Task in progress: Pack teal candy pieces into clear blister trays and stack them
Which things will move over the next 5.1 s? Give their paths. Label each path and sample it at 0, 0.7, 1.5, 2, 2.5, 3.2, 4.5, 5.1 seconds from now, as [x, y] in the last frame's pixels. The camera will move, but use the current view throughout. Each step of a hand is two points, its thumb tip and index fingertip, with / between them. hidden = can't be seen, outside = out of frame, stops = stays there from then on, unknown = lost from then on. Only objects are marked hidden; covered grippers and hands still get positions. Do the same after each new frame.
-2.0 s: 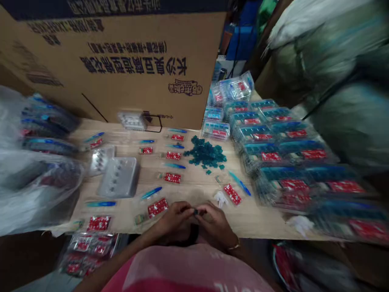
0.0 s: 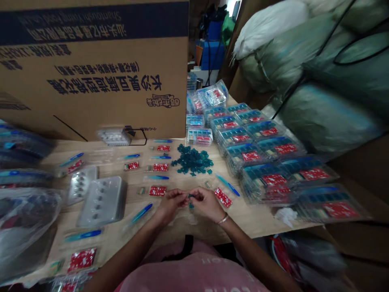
clear blister tray: [184, 215] [184, 215] [183, 216] [179, 215] [176, 214] [176, 214] [169, 222] [170, 220]
teal candy piece: [190, 195] [186, 198] [184, 206] stops
left hand: [188, 194]/[185, 196] [191, 202]/[184, 201] [178, 210]/[181, 214] [164, 213]/[170, 217] [174, 183]/[178, 186] [178, 185]/[180, 182] [163, 224]/[164, 226] [163, 222]/[165, 223]
right hand: [192, 198]/[190, 195] [189, 199]/[189, 199] [193, 192]/[190, 193] [179, 204]/[178, 204] [176, 210]/[176, 209] [184, 183]/[183, 184] [172, 210]/[172, 209] [170, 208]/[170, 211]

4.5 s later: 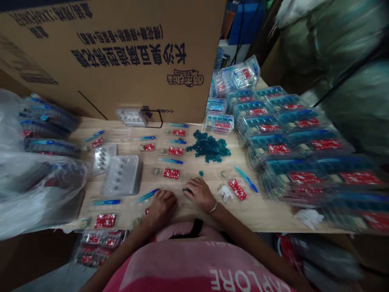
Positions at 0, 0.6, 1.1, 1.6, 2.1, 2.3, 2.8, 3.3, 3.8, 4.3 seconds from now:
clear blister tray: [181, 203] [182, 201] [189, 197] [187, 195] [187, 195] [181, 204] [178, 201] [180, 198] [188, 198] [188, 198]
teal candy piece: hidden hidden hidden [188, 159] [185, 204] [180, 193] [175, 189] stops
left hand: [175, 204]/[176, 205] [175, 202]/[176, 203] [182, 192]/[185, 190] [181, 172]/[182, 168] [183, 205]/[181, 211] [174, 202]/[175, 199] [168, 195]/[173, 197] [171, 191]/[175, 189] [171, 190]/[174, 193] [177, 186]/[179, 187]
right hand: [184, 193]/[184, 192] [182, 191]/[182, 193] [189, 169]/[185, 170] [189, 162]/[189, 157] [183, 208]/[184, 205] [180, 198]/[178, 196] [176, 192]/[175, 192] [177, 191]/[175, 191] [186, 150]/[185, 151] [186, 148]/[184, 148]

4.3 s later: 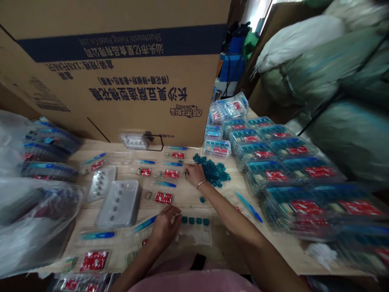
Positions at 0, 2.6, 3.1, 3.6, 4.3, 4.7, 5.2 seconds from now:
teal candy piece: hidden [236, 227] [220, 216] [224, 209] [230, 201] [208, 191] [215, 198]
right hand: [188, 172]/[186, 172] [236, 229]/[239, 235] [221, 219]/[218, 218] [206, 197]/[202, 197] [231, 204]/[230, 199] [211, 193]/[206, 190] [216, 200]/[213, 196]

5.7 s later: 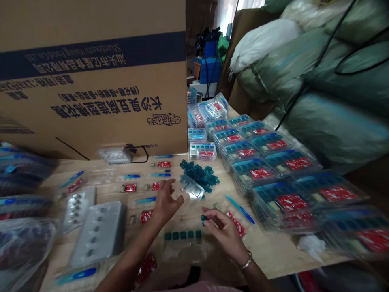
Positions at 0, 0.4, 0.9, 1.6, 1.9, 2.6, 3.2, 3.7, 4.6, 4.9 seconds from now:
clear blister tray: [189, 190] [182, 211] [187, 217] [188, 220] [187, 220] [185, 222] [185, 222] [185, 222] [185, 222] hidden
teal candy piece: [204, 218] [195, 203] [205, 202] [196, 214] stops
teal candy piece: hidden hidden hidden hidden hidden [186, 190] [189, 212] [188, 209] stops
teal candy piece: hidden hidden hidden hidden hidden hidden hidden [182, 187] [178, 207] [181, 213]
left hand: [181, 198]/[179, 184] [175, 207]/[164, 196] [182, 221]/[183, 210] [184, 219]/[183, 211] [183, 220]/[182, 212] [188, 193]/[186, 191] [181, 202]/[187, 200] [179, 190]/[181, 187] [180, 207]/[178, 210] [180, 210]/[178, 216]
right hand: [203, 222]/[202, 217] [192, 205]/[191, 203] [206, 205]/[203, 202] [199, 215]/[196, 218] [202, 205]/[198, 206] [187, 193]/[187, 190] [188, 216]/[189, 212] [186, 160]/[183, 162] [182, 209]/[179, 209] [184, 216]/[180, 214]

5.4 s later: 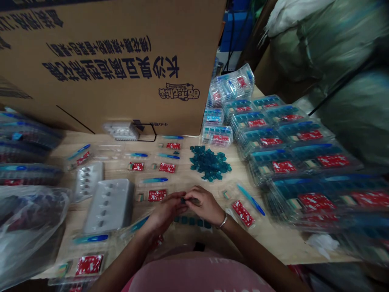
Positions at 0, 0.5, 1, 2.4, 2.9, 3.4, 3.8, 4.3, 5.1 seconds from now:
teal candy piece: [183, 200] [186, 202] [188, 206] [185, 197] [185, 194] stops
teal candy piece: hidden hidden hidden hidden hidden [185, 168] [187, 181] [184, 199] [183, 232]
left hand: [183, 199]/[184, 195] [189, 205]/[187, 203] [190, 210]/[190, 207] [179, 193]/[181, 195] [180, 162]/[184, 160] [182, 170]/[182, 167] [187, 184]/[185, 179] [185, 202]/[183, 197] [184, 237]/[183, 243]
right hand: [188, 202]/[185, 202] [189, 205]/[189, 204] [188, 207]/[190, 207] [183, 198]/[183, 197] [197, 175]/[194, 178] [184, 167]/[186, 169] [184, 176]/[187, 179] [181, 192]/[185, 197] [182, 240]/[188, 235]

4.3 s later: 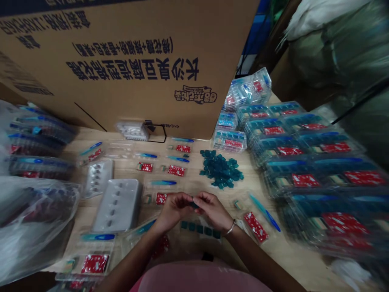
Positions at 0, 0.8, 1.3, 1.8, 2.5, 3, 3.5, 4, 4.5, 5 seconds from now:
clear blister tray: [199, 237] [199, 237] [199, 237] [199, 237] [214, 245] [217, 255] [223, 268] [216, 273] [212, 259] [220, 260]
teal candy piece: [216, 234] [216, 234] [216, 234] [216, 234] [216, 234] [216, 234] [216, 234] [221, 234] [226, 234] [230, 234]
teal candy piece: [208, 231] [208, 231] [208, 231] [208, 231] [208, 231] [208, 231] [208, 231] [213, 233] [217, 235] [222, 238]
teal candy piece: [200, 229] [200, 229] [200, 229] [200, 229] [200, 229] [200, 229] [200, 229] [205, 233] [209, 237] [214, 242]
teal candy piece: [191, 226] [191, 226] [191, 226] [191, 226] [191, 226] [191, 226] [191, 226] [196, 231] [200, 235] [205, 242]
teal candy piece: [184, 225] [184, 225] [184, 225] [184, 225] [184, 225] [184, 225] [184, 225] [196, 248] [193, 238] [197, 249]
teal candy piece: [194, 204] [193, 240] [184, 197] stops
left hand: [197, 209]/[194, 203] [195, 247]/[192, 252] [165, 256]/[164, 244] [127, 273]/[130, 270] [149, 250]/[150, 249] [198, 265]/[198, 255] [199, 281]/[198, 279] outside/[240, 252] [240, 290]/[237, 240] [148, 256]/[147, 255]
right hand: [193, 198]/[195, 202] [193, 250]/[198, 244] [185, 206]/[184, 207] [186, 204]/[186, 204] [225, 259]/[221, 260] [234, 289]/[230, 275] outside/[256, 286] outside [235, 274]/[221, 245] [236, 256]/[225, 247]

